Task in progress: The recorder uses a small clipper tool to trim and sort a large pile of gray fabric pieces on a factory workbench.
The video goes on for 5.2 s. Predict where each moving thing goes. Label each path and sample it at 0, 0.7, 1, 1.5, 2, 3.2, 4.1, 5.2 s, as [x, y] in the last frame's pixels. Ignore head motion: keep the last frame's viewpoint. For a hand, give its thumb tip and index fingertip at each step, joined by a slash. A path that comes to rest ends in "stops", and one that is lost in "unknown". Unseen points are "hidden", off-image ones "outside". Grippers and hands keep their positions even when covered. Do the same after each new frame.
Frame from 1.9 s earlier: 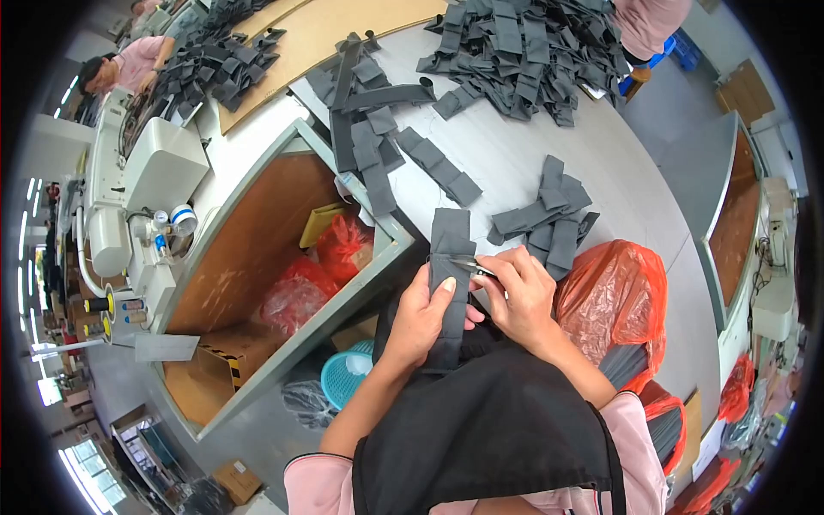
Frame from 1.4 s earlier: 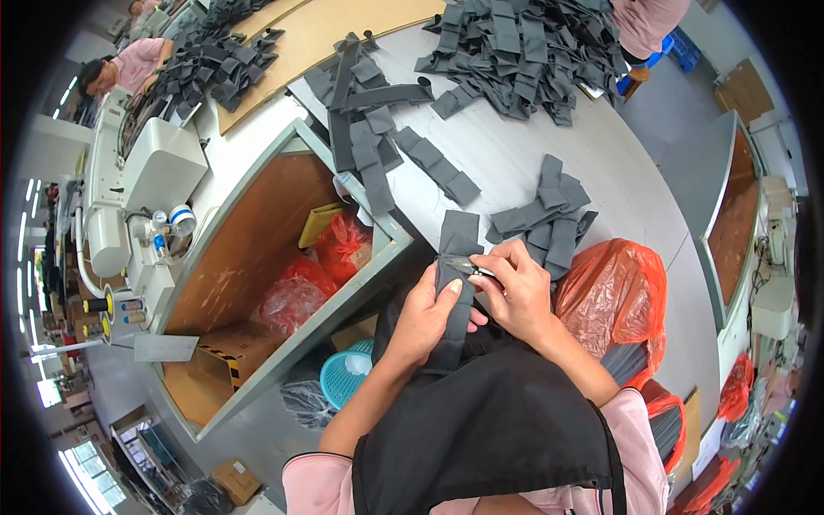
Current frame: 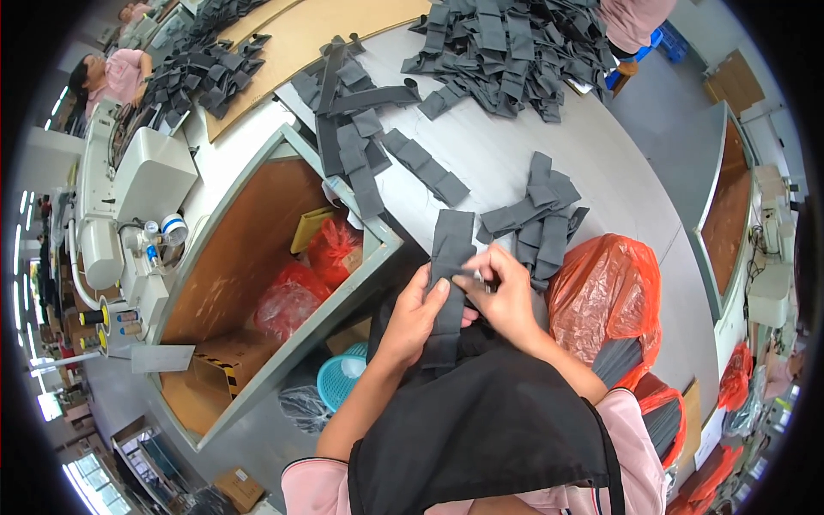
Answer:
gray fabric strip with loops: [448, 281] [432, 275] [432, 271] [433, 275] [443, 292] [429, 279] [436, 279] [407, 257]
small thread clippers with orange cord: [479, 277] [479, 279] [475, 289] [474, 288] [462, 294] [474, 269] [456, 264] [472, 257]
left hand: [448, 277]/[454, 269] [436, 276]/[435, 254] [437, 273]/[432, 248] [439, 275]/[440, 260] [444, 299]/[453, 292] [434, 294]/[431, 263] [441, 297]/[428, 255] [405, 255]/[417, 245]
right hand: [460, 290]/[465, 270] [475, 288]/[474, 265] [478, 300]/[485, 282] [477, 298]/[481, 283] [475, 303]/[468, 281] [481, 278]/[482, 257] [463, 273]/[463, 251] [476, 275]/[471, 258]

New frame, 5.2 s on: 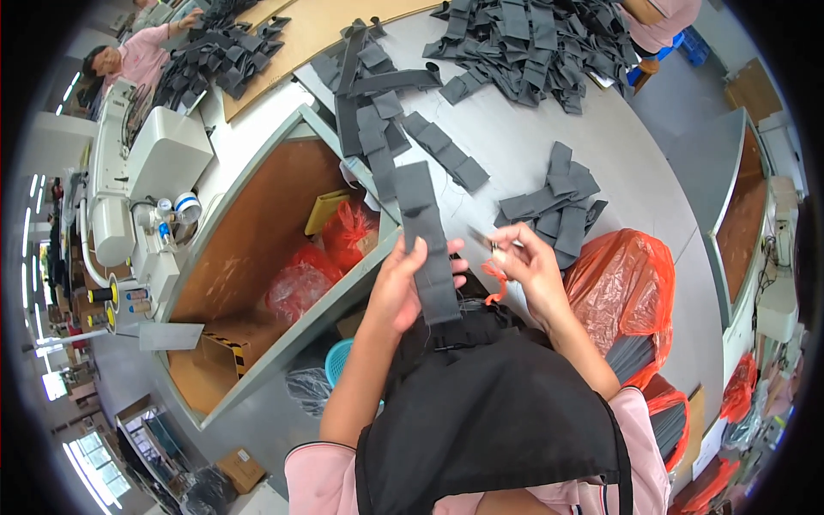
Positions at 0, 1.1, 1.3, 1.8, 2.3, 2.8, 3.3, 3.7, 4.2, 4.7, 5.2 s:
gray fabric strip with loops: [425, 242] [421, 220] [422, 221] [424, 220] [426, 220] [410, 219] [400, 208] [421, 204] [415, 214] [429, 221] [434, 224]
small thread clippers with orange cord: [491, 245] [475, 296] [469, 297] [468, 309] [455, 301] [503, 284] [536, 276] [463, 274] [492, 269] [482, 280] [486, 285]
left hand: [424, 239]/[435, 231] [418, 207]/[428, 204] [416, 206]/[429, 202] [417, 203]/[430, 200] [421, 202]/[431, 199] [402, 202]/[419, 199] [392, 206]/[408, 195] [417, 201]/[427, 189] [408, 197]/[421, 193] [415, 206]/[435, 205] [416, 210]/[441, 210]
right hand: [494, 263]/[490, 246] [486, 307]/[485, 289] [481, 305]/[479, 288] [479, 314]/[476, 296] [466, 309]/[462, 293] [490, 300]/[494, 277] [502, 292]/[506, 296] [451, 296]/[449, 281] [484, 283]/[493, 255] [476, 291]/[477, 264] [481, 297]/[481, 273]

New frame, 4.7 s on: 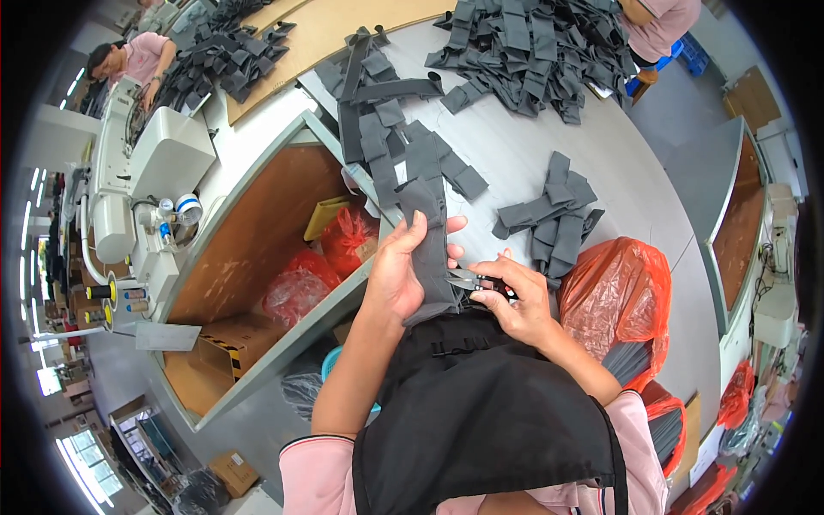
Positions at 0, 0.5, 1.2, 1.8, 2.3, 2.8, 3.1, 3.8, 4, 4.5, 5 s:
gray fabric strip with loops: [427, 225] [432, 229] [435, 230] [429, 226] [437, 225] [438, 224] [441, 227] [435, 219] [425, 221] [432, 225] [450, 254]
small thread clippers with orange cord: [479, 283] [483, 288] [481, 293] [473, 294] [466, 295] [477, 295] [475, 300] [471, 291] [469, 289] [511, 271] [467, 265]
left hand: [414, 211]/[434, 210] [415, 215]/[439, 215] [421, 217]/[447, 210] [427, 223]/[439, 216] [435, 227]/[444, 216] [440, 232]/[447, 218] [441, 234]/[448, 219] [433, 223]/[439, 201] [418, 218]/[430, 201] [420, 220]/[441, 221] [452, 280]/[432, 227]
right hand: [473, 294]/[474, 268] [478, 300]/[478, 277] [476, 306]/[477, 283] [478, 305]/[478, 285] [471, 304]/[478, 290] [477, 303]/[487, 290] [474, 310]/[481, 295] [458, 287]/[457, 280] [455, 297]/[458, 283] [479, 280]/[470, 269] [476, 253]/[469, 241]

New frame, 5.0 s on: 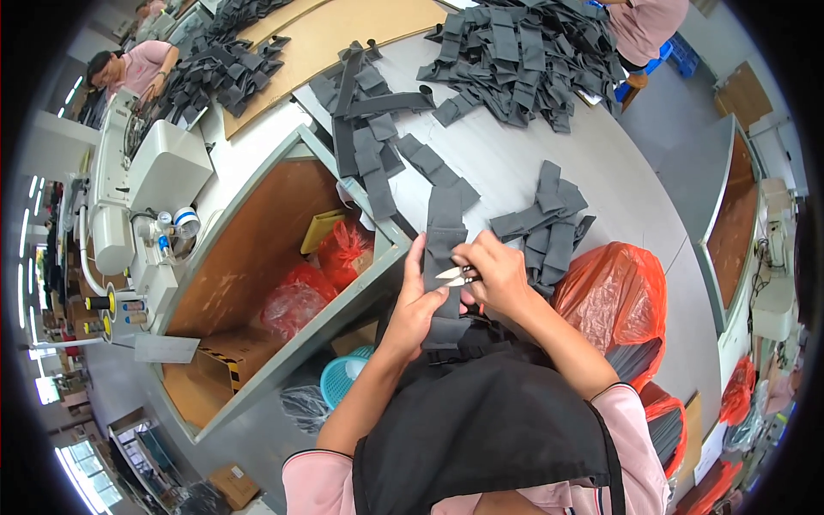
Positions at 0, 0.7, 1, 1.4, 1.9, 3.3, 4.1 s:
gray fabric strip with loops: [444, 264] [449, 278] [462, 282] [433, 281] [441, 282] [447, 285] [435, 258]
small thread clippers with orange cord: [461, 274] [494, 220] [470, 218] [492, 270] [481, 283] [487, 286] [490, 274]
left hand: [446, 289]/[427, 238] [445, 291]/[431, 271] [470, 304]/[457, 290] [440, 291]/[439, 267] [444, 298]/[446, 276] [450, 304]/[452, 284] [417, 239]/[422, 233]
right hand: [470, 262]/[462, 251] [467, 222]/[472, 233] [452, 235]/[449, 239] [485, 278]/[487, 258] [487, 296]/[488, 274] [485, 292]/[492, 277] [465, 289]/[469, 279]

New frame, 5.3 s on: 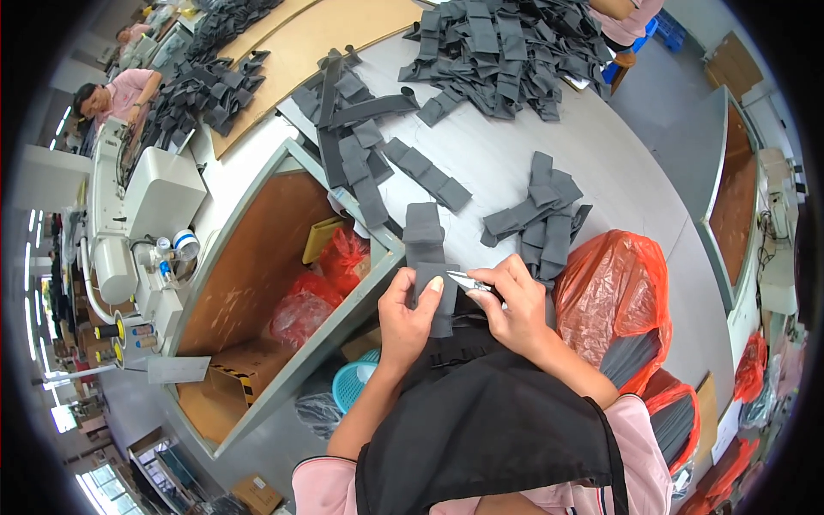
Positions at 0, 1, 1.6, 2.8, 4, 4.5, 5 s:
gray fabric strip with loops: [430, 268] [415, 249] [419, 251] [444, 291] [415, 264] [415, 269] [418, 274]
small thread clippers with orange cord: [474, 283] [461, 294] [464, 285] [472, 277] [470, 276] [457, 279] [446, 287]
left hand: [439, 282]/[434, 288] [439, 288]/[426, 294] [437, 285]/[425, 291] [431, 281]/[447, 270] [400, 246]/[412, 241] [407, 247]/[417, 246] [415, 253]/[422, 258]
right hand: [478, 291]/[482, 272] [462, 299]/[465, 277] [464, 295]/[468, 274] [468, 284]/[465, 271] [461, 287]/[465, 266] [462, 287]/[459, 266] [455, 296]/[458, 280]

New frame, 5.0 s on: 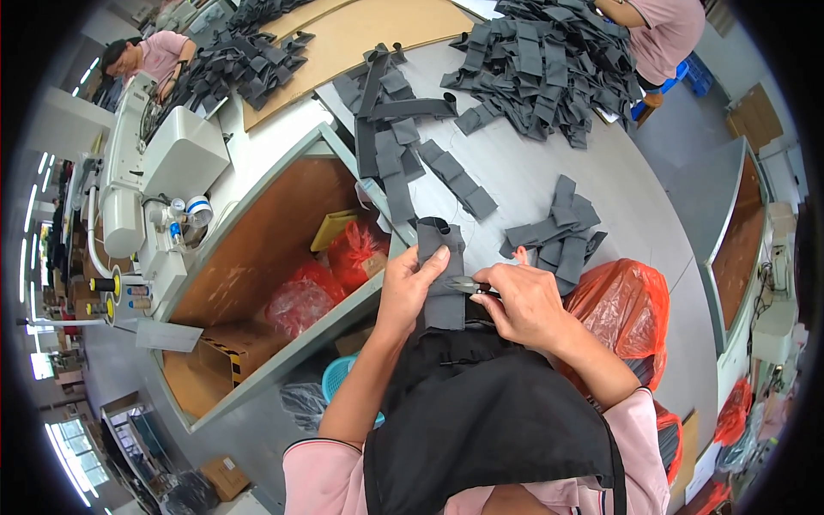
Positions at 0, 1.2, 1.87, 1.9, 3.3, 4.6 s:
gray fabric strip with loops: [444, 270] [449, 273] [469, 270] [473, 267] [400, 169] [403, 151]
small thread clippers with orange cord: [472, 286] [460, 295] [501, 252] [500, 252] hidden hidden
left hand: [445, 250]/[449, 256] [449, 251]/[456, 255] [457, 309]/[468, 301] [460, 312]/[474, 305] [396, 187]/[368, 158] [397, 166]/[383, 137]
right hand: [479, 296]/[485, 280] [467, 300]/[464, 281] [486, 256]/[484, 253] [483, 259]/[482, 253] [460, 211]/[461, 212] [474, 198]/[480, 195]

